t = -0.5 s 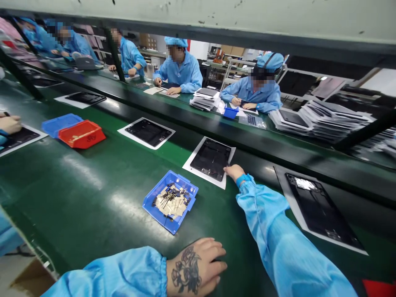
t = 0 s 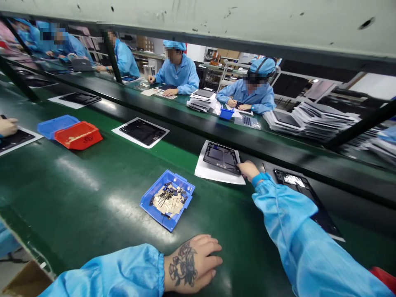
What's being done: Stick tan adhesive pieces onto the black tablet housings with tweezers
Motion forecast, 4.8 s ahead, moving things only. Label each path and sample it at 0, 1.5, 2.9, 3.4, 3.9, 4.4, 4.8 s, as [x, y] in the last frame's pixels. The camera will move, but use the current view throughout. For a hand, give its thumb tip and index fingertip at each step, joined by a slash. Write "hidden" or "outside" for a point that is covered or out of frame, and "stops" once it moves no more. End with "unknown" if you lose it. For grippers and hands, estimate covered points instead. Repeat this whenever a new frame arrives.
black tablet housing on white sheet: [222, 158] [240, 289] [222, 291] stops
right hand: [234, 161]/[236, 164] [290, 271]/[266, 257] outside outside outside outside outside

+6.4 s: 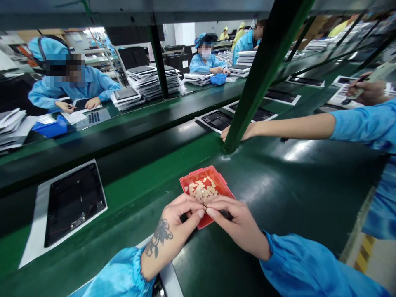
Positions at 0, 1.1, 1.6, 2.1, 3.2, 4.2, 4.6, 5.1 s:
black tweezers: [225, 214] [230, 216] outside outside outside [73, 269] [65, 284] [77, 272]
black tablet housing on white sheet: [157, 288] [157, 288] [157, 288] [157, 288] outside outside outside outside
tan adhesive piece with thin black lead: [205, 209] [115, 266] [77, 294] outside hidden outside outside outside
left hand: [203, 210]/[207, 214] [106, 257]/[108, 229] unknown
right hand: [210, 212]/[204, 213] [217, 206]/[206, 200] outside/[52, 292] outside outside [52, 283]/[80, 258] [45, 296]/[73, 278] [62, 285]/[81, 270]

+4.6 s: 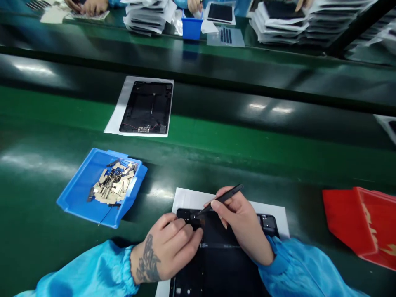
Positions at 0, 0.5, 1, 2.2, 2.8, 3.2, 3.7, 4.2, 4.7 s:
black tweezers: [220, 200] [222, 195] [221, 196] [219, 200] [219, 201] [218, 202] [219, 204] [235, 208] [224, 211]
left hand: [188, 238]/[201, 233] [193, 223]/[202, 217] [190, 228]/[201, 221] [187, 234]/[197, 226] [188, 235]/[197, 227] [188, 232]/[194, 217] [190, 229]/[193, 213] stops
right hand: [212, 198]/[217, 197] [212, 196]/[219, 194] [210, 198]/[216, 195] [206, 202]/[210, 200] [206, 203]/[210, 201] [206, 205]/[210, 202] [204, 206]/[208, 206] [217, 209]/[220, 206] [213, 212]/[215, 209]

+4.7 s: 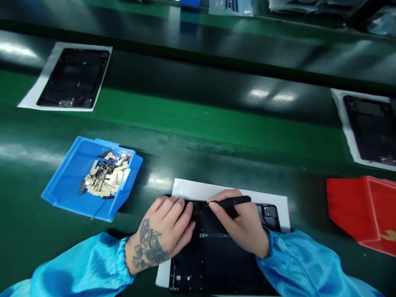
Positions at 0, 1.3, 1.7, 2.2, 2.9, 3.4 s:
black tweezers: [226, 202] [229, 197] [229, 202] [228, 207] [238, 206] [223, 225]
left hand: [192, 221]/[193, 204] [193, 228]/[196, 214] [193, 228]/[197, 213] [194, 227]/[200, 204] [190, 227]/[201, 208] [188, 233]/[195, 224]
right hand: [214, 203]/[216, 201] [215, 198]/[216, 197] [215, 200]/[217, 200] [213, 206]/[215, 204] [220, 204]/[219, 196] [208, 216]/[202, 216]

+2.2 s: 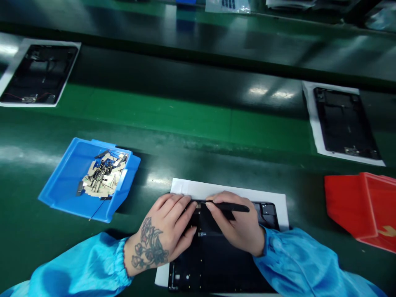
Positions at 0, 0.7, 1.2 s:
black tweezers: [225, 205] [235, 204] [220, 223]
left hand: [192, 225]/[198, 203] [188, 226]/[198, 207] [186, 232]/[193, 222]
right hand: [210, 204]/[213, 202] [217, 202]/[215, 194] [206, 215]/[199, 215]

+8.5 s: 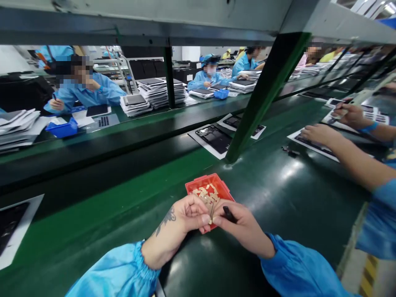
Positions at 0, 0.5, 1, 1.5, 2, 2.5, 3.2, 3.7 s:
black tweezers: [228, 214] [233, 220] [228, 212] [232, 203] [231, 205] [227, 214] [222, 208] [161, 230]
tan adhesive piece with thin black lead: [211, 218] [215, 215] [212, 213] [212, 201] [212, 202] [211, 209] [142, 232] outside
left hand: [213, 217]/[205, 213] [216, 210]/[208, 209] [214, 210]/[209, 215] [202, 196]/[210, 200] [211, 201]/[213, 207] [209, 206]/[213, 212] [137, 229]/[137, 216] outside/[67, 293]
right hand: [213, 218]/[217, 224] [217, 214]/[219, 220] [216, 210]/[218, 217] [221, 199]/[225, 210] [218, 202]/[219, 209] [217, 210]/[213, 215] [220, 205]/[213, 199] [153, 229]/[147, 231]

